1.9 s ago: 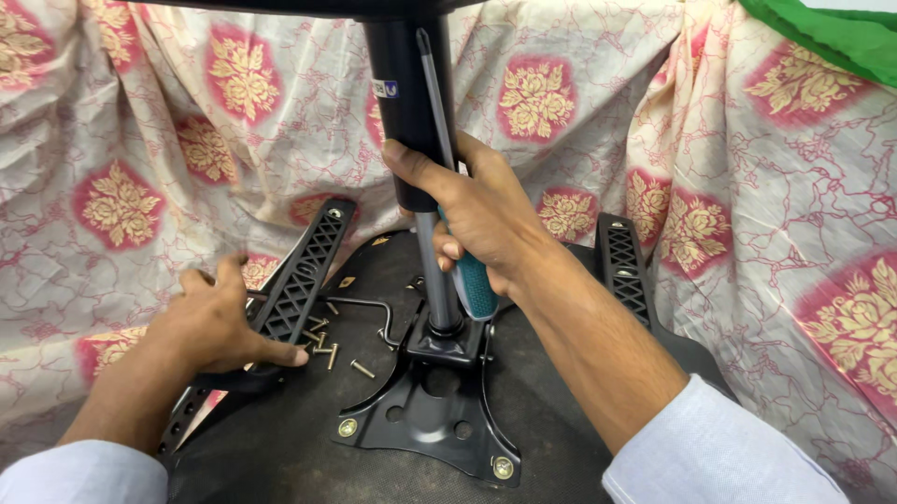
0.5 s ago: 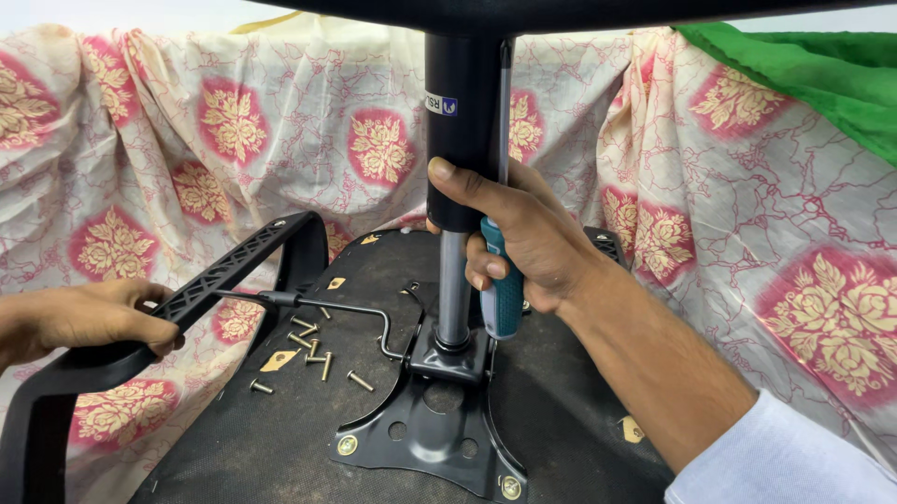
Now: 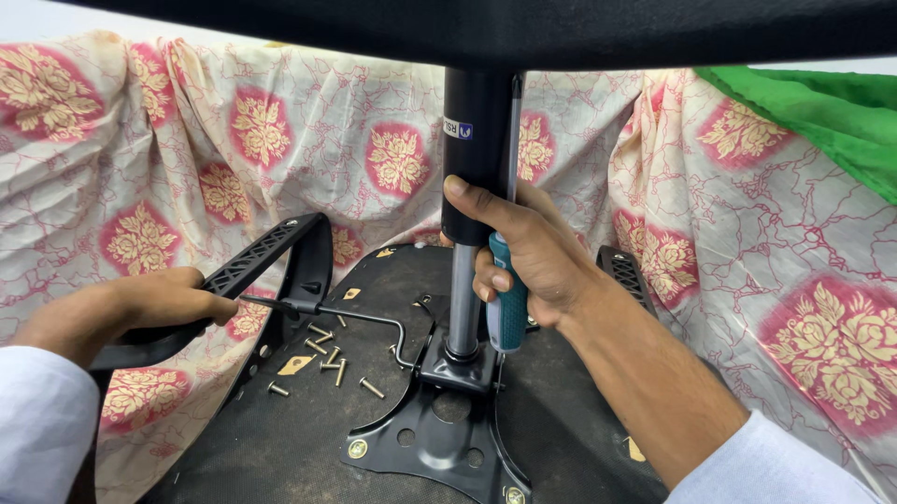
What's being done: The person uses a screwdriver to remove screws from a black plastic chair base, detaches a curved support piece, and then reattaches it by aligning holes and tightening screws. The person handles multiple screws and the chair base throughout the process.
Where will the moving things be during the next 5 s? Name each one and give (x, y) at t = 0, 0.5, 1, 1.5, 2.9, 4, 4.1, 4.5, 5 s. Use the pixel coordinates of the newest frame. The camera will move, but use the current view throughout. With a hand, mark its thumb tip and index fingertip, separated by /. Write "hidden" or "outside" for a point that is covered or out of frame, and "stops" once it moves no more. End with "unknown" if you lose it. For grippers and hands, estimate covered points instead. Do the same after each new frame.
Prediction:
teal-handled screwdriver: (506, 266) (512, 268) (512, 264) (514, 261) (528, 258) (538, 273) (540, 269) (540, 275) (483, 313)
curved black lattice armrest: (221, 287) (240, 280) (255, 284) (263, 300) (283, 294) (294, 303) (297, 300) (298, 333) (351, 368)
black office chair with base: (460, 367) (462, 365) (460, 361) (465, 360) (457, 360) (464, 371) (467, 368) (466, 374) (448, 407)
left hand: (235, 315)/(215, 320) (234, 323)/(225, 318) (256, 320)/(234, 300) (284, 327)/(277, 288) (261, 268)/(287, 303) (306, 292)/(321, 309) (304, 295)/(320, 310) (286, 311)/(294, 334) (308, 368)/(312, 392)
right hand: (455, 185)/(460, 219) (463, 179)/(462, 219) (470, 172)/(471, 213) (474, 168)/(475, 211) (491, 175)/(477, 228) (511, 188)/(494, 235) (513, 184)/(496, 232) (517, 190)/(497, 237) (439, 235)/(447, 272)

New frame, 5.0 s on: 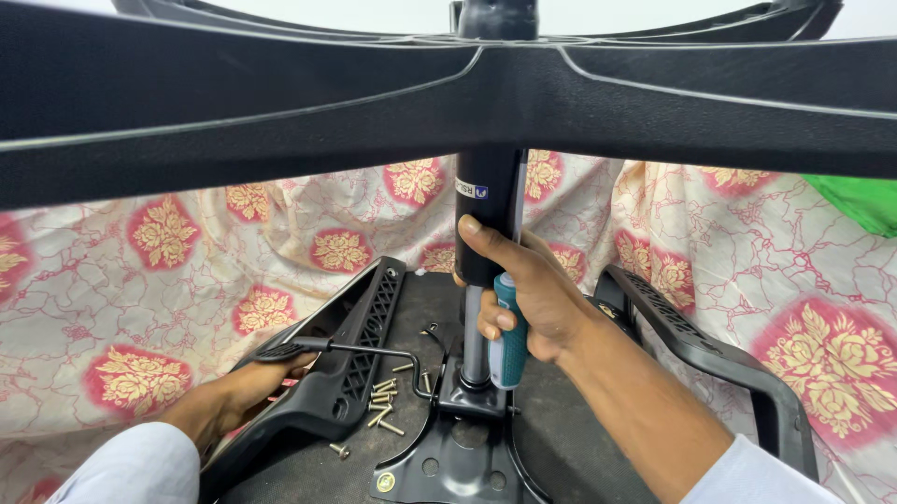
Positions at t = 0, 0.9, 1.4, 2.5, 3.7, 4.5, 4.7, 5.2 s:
teal-handled screwdriver: (509, 301) (554, 285) (540, 294) (449, 310) (279, 428) (289, 429) (305, 421) (327, 391)
curved black lattice armrest: (357, 357) (313, 322) (301, 335) (293, 353) (313, 357) (294, 341) (295, 344) (291, 348)
black office chair with base: (472, 392) (462, 375) (451, 382) (411, 383) (411, 369) stops
silver screw: (339, 449) (339, 449) (339, 449) (339, 449) hidden (271, 408) (276, 394) (272, 359)
left hand: (315, 356)/(317, 380) (297, 323)/(308, 336) (285, 335)/(299, 358) (277, 341)/(294, 356) (295, 345)/(308, 349) (280, 328)/(291, 333) (281, 331)/(289, 336) (280, 333)/(285, 341)
right hand: (470, 223)/(471, 261) (537, 197)/(510, 240) (525, 205)/(503, 246) (429, 231)/(448, 253) (231, 414)/(284, 385) (255, 416)/(282, 404) (274, 403)/(296, 396) (288, 375)/(310, 372)

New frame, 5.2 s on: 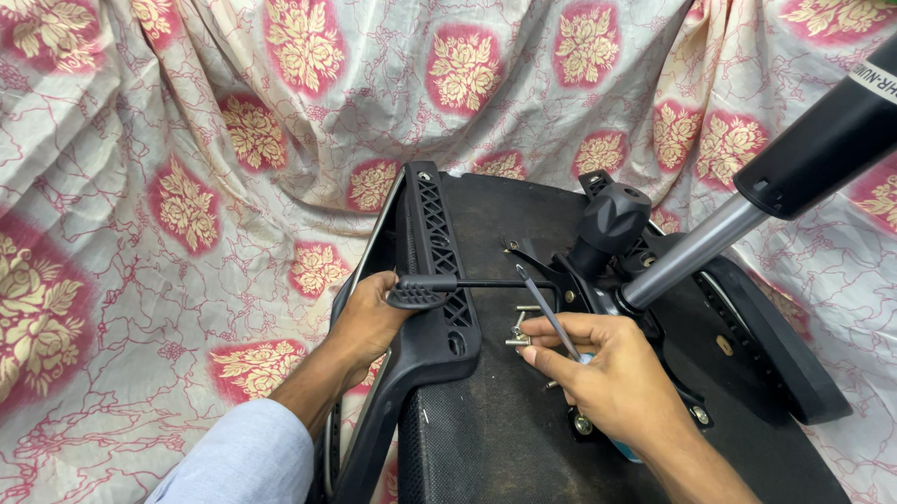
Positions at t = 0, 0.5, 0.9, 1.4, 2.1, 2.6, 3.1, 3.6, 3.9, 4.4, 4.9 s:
teal-handled screwdriver: (579, 360) (574, 361) (566, 346) (547, 330) (573, 390) (555, 387) (554, 384) (555, 385) (559, 387) (505, 331) (511, 345)
silver screw: (517, 342) (522, 360) (525, 361) (525, 361) (525, 361) hidden hidden hidden hidden hidden hidden
silver screw: hidden hidden hidden hidden (473, 332) (461, 342) (462, 340) (460, 341) (460, 343) (461, 347) (462, 351)
left hand: (434, 290)/(428, 293) (433, 290)/(429, 296) (435, 289)/(432, 294) (435, 292)/(432, 294) (430, 295)/(431, 297) (428, 296)/(429, 300) (429, 298)/(426, 301) (430, 296)/(429, 299) (430, 297)/(429, 300) (432, 308)/(430, 300) (433, 310)/(429, 304)
right hand: (522, 349)/(522, 336) (526, 362)/(527, 342) (537, 335)/(530, 311) (528, 336)/(528, 330) (490, 329)/(484, 333) (463, 335)/(463, 345) (467, 335)/(462, 337) (465, 344)/(467, 339) (464, 349)/(464, 342) (460, 346)/(488, 357) (467, 355)/(468, 348)

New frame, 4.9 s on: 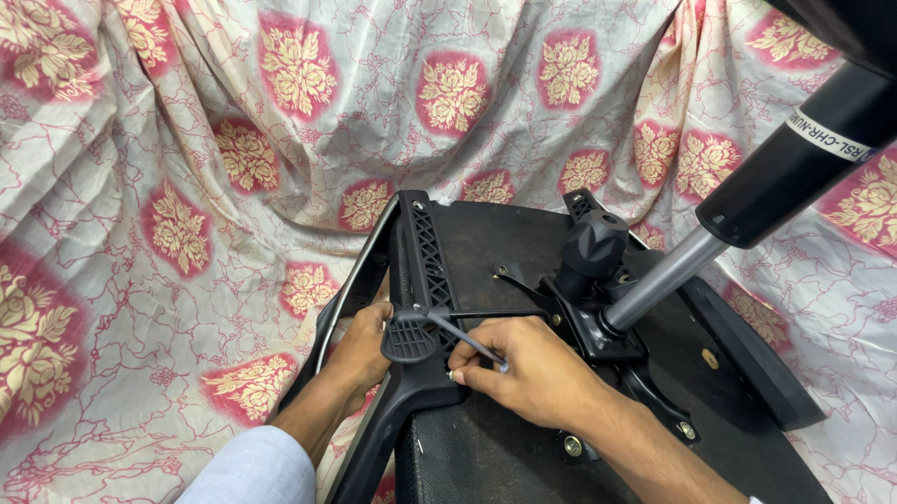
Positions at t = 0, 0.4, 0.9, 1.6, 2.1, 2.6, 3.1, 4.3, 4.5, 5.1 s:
teal-handled screwdriver: (500, 364) (544, 397) (554, 435) (513, 375) (504, 340) (495, 357) (473, 361) (472, 389) (469, 390) (496, 388)
left hand: (423, 329)/(419, 322) (425, 329)/(421, 322) (419, 325)/(414, 323) (409, 308)/(405, 317) (414, 317)/(397, 318) (411, 316)/(400, 320) (420, 320)/(403, 324) (426, 316)/(403, 322) (427, 317)/(402, 321) (420, 320)/(401, 323)
right hand: (457, 376)/(458, 368) (452, 364)/(470, 375) (465, 378)/(476, 367) (451, 392)/(454, 348) (449, 376)/(459, 368) (446, 369)/(442, 352) (460, 373)/(453, 358) (448, 386)/(457, 373) (444, 389)/(457, 375) (467, 400)/(456, 385)

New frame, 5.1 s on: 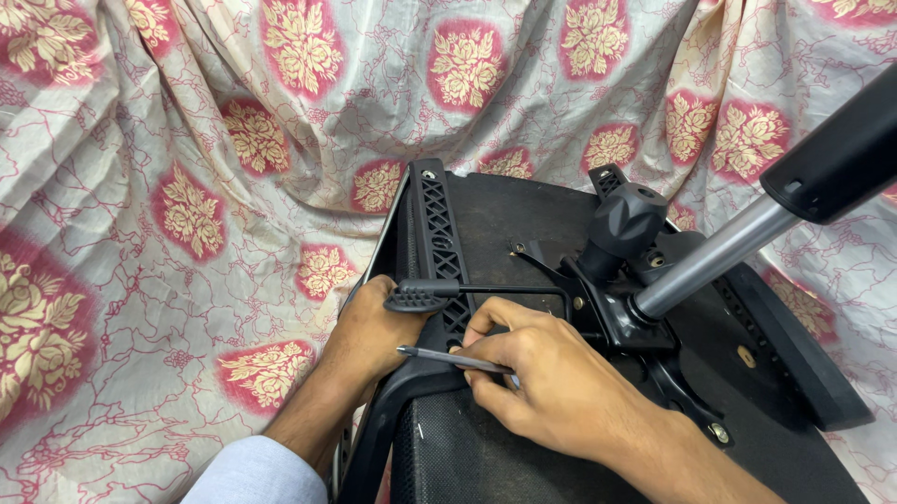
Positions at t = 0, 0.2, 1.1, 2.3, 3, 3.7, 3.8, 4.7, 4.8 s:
teal-handled screwdriver: (507, 374) (541, 344) (572, 278) (602, 216) (581, 263) (558, 268) (552, 264) (536, 281) (530, 268)
right hand: (477, 385)/(466, 370) (508, 361)/(473, 310) (666, 248)/(534, 255) (558, 215)/(579, 187) (583, 244)/(674, 134) (549, 270)/(630, 149) (550, 269)/(622, 137) (551, 243)/(567, 154) (557, 248)/(564, 146)

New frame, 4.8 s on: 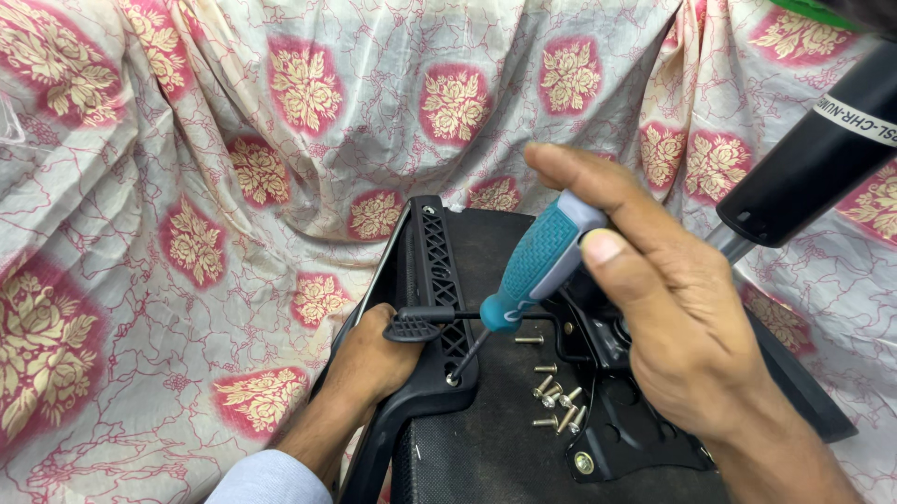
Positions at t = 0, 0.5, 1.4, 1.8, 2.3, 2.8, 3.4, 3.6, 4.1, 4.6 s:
teal-handled screwdriver: (520, 286) (509, 288) (523, 281) (528, 271) (526, 284) (525, 278) (543, 275) (526, 287) (528, 277) (536, 281)
left hand: (424, 324)/(406, 330) (426, 324)/(408, 331) (430, 324)/(413, 329) (429, 325)/(415, 333) (433, 331)/(411, 335) (434, 330)/(412, 333) stops
right hand: (543, 267)/(545, 180) (542, 254)/(544, 164) (525, 233)/(543, 180) (521, 218)/(544, 163) (519, 230)/(525, 173) (555, 229)/(539, 186) (579, 221)/(554, 173) (533, 249)/(528, 204) (535, 235)/(543, 188) (589, 237)/(577, 182)

